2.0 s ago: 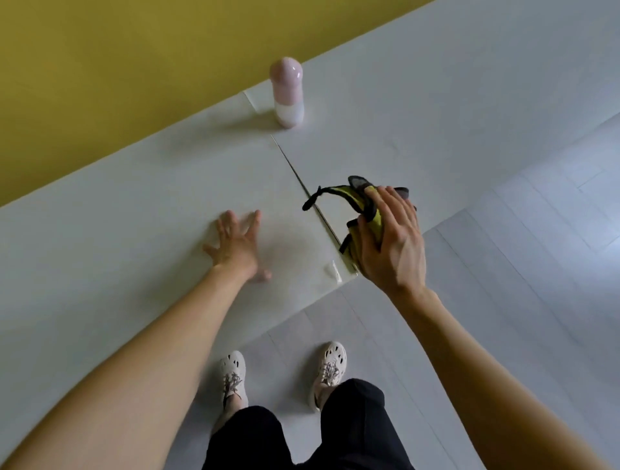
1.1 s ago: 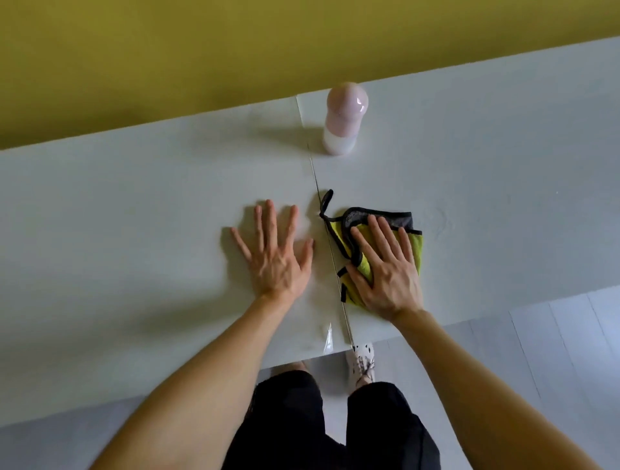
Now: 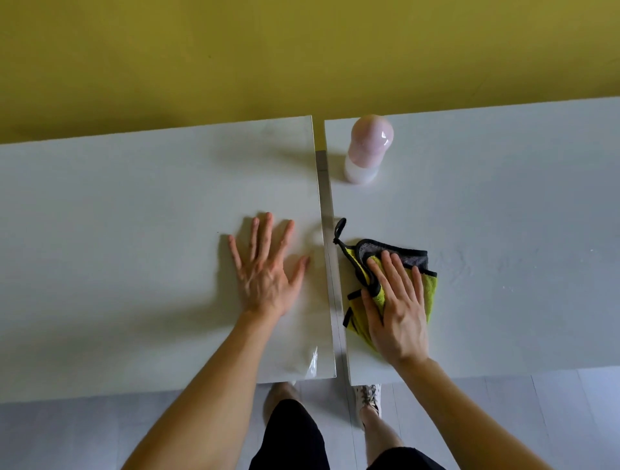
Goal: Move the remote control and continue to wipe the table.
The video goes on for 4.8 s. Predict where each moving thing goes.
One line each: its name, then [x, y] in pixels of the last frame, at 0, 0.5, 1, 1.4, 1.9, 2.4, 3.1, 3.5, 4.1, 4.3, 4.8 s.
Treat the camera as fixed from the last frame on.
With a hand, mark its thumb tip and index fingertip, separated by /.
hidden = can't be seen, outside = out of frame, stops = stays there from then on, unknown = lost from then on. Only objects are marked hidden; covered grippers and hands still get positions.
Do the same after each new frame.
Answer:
yellow and grey cleaning cloth: [386, 286] [305, 245] [306, 212] [300, 168] [297, 137] [299, 132] [308, 195] [308, 169] [313, 235] [312, 245] [316, 278]
white table: [145, 262] [97, 247] stops
left hand: [304, 255]/[288, 221] [295, 269]/[286, 229] [278, 249]/[266, 159] [263, 255]/[253, 159] [264, 256]/[250, 161] [263, 255]/[251, 161] [265, 255]/[255, 159] [265, 254]/[255, 158] [262, 253]/[255, 195] [230, 292]/[233, 257] [221, 300]/[231, 265]
right hand: [369, 286]/[378, 255] [296, 265]/[315, 229] [299, 222]/[321, 202] [294, 175]/[313, 157] [296, 146]/[308, 135] [300, 128]/[311, 125] [303, 207]/[326, 186] [307, 182]/[320, 168] [303, 249]/[325, 234] [305, 261]/[326, 243] [311, 289]/[330, 277]

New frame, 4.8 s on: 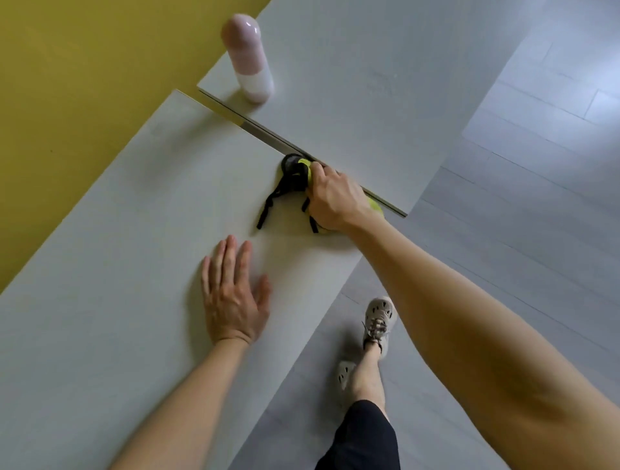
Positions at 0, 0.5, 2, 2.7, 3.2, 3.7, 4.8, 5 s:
yellow and grey cleaning cloth: [308, 186] [352, 254] [336, 287] [267, 381] [272, 368] [274, 367] [216, 452] outside
left hand: [263, 270]/[242, 240] [259, 273]/[240, 239] [248, 305]/[249, 266] [228, 360]/[229, 325] [228, 360]/[228, 323] [216, 359]/[214, 337] outside outside
right hand: [313, 195]/[316, 177] [351, 283]/[362, 243] [320, 306]/[348, 274] [252, 379]/[299, 360] [262, 374]/[296, 350] [262, 376]/[297, 354] [204, 460]/[246, 435] outside

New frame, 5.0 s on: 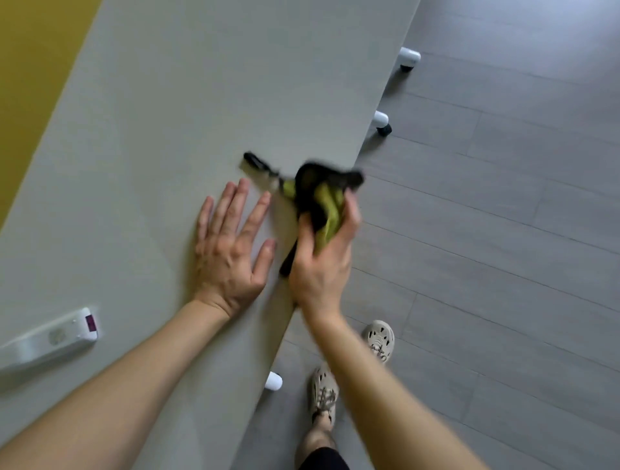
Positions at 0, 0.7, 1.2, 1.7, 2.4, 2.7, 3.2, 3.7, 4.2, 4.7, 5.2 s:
yellow and grey cleaning cloth: [322, 205] [290, 294] [291, 294] [283, 294] [239, 409] [272, 326] [230, 434] outside outside outside outside
left hand: [269, 236]/[261, 191] [249, 236]/[246, 209] [211, 358]/[214, 320] [210, 362]/[213, 320] [207, 360]/[212, 320] [210, 361]/[212, 322] [184, 412]/[198, 374] outside outside outside outside
right hand: [307, 221]/[346, 193] [277, 316]/[317, 277] [273, 322]/[310, 286] [271, 314]/[304, 277] [225, 434]/[259, 396] [260, 345]/[294, 309] [217, 453]/[253, 408] outside outside outside outside

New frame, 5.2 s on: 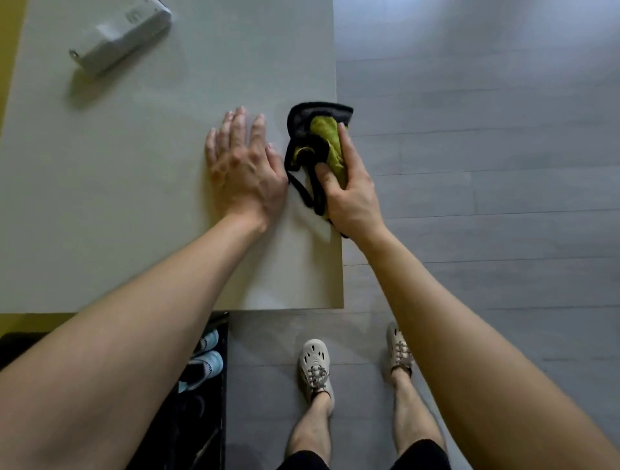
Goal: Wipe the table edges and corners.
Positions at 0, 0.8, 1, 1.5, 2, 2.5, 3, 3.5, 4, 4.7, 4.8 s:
yellow and grey cleaning cloth: [321, 150] [363, 316] [198, 364] [80, 360] [32, 318] [35, 316] [40, 313] [11, 300] [23, 302] [112, 311] [138, 313]
left hand: [269, 147]/[255, 116] [276, 275]/[291, 263] [181, 329]/[250, 316] [64, 337]/[59, 336] outside/[15, 317] [2, 308]/outside [22, 304]/[21, 327] [8, 301]/outside [23, 308]/outside [102, 283]/[72, 295] [134, 288]/[101, 296]
right hand: [317, 165]/[340, 123] [351, 318]/[367, 277] [204, 357]/[196, 329] [90, 248]/[73, 203] [98, 229]/[71, 197] [133, 232]/[74, 201] [131, 234]/[78, 202] [132, 233]/[79, 202] [129, 231]/[78, 203] [124, 230]/[71, 202] [122, 229]/[70, 202]

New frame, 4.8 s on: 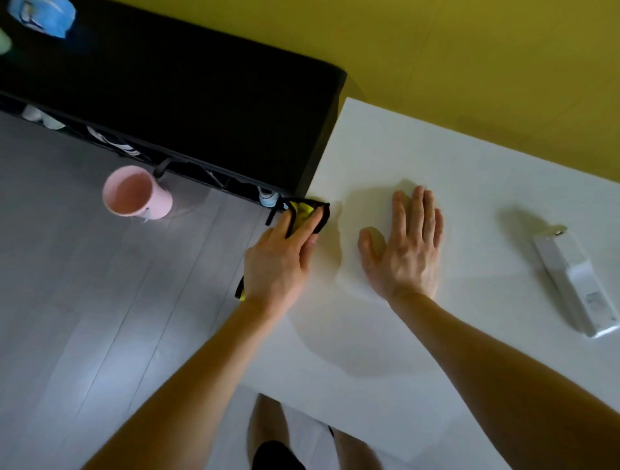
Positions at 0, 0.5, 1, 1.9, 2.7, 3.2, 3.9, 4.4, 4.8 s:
yellow and grey cleaning cloth: [295, 225] [300, 210] [285, 240] [255, 321] [366, 95] [398, 143] [397, 184] [429, 154] [413, 168]
left hand: [315, 229]/[319, 202] [308, 213]/[310, 199] [292, 246]/[290, 233] [260, 328]/[256, 316] [369, 101]/[370, 76] [391, 186]/[432, 118] [374, 154]/[371, 129] [403, 153]/[394, 118] [388, 159]/[386, 119]
right hand: [370, 225]/[410, 191] [369, 226]/[409, 190] [369, 226]/[408, 190] [369, 225]/[409, 189] [369, 234]/[407, 200] [368, 231]/[402, 201] [440, 170]/[453, 126] [470, 160]/[485, 139] [451, 166]/[466, 130]

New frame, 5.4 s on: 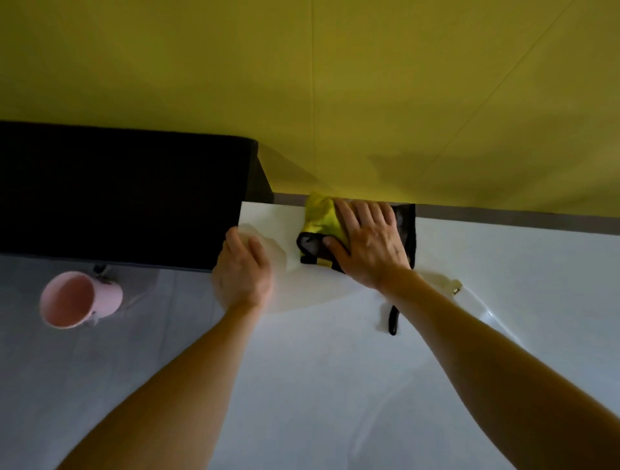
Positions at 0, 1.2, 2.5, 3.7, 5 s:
yellow and grey cleaning cloth: [354, 233] [365, 223] [315, 219] [515, 240] [552, 240]
white table: [446, 349] [423, 347] [442, 364] stops
left hand: [251, 239]/[237, 233] [251, 238]/[234, 226] [254, 245]/[237, 231] [266, 238]/[262, 228] [428, 256]/[317, 223]
right hand: [328, 234]/[345, 201] [331, 215]/[354, 217] [280, 213]/[292, 202] [474, 233]/[482, 218] [509, 230]/[512, 220]

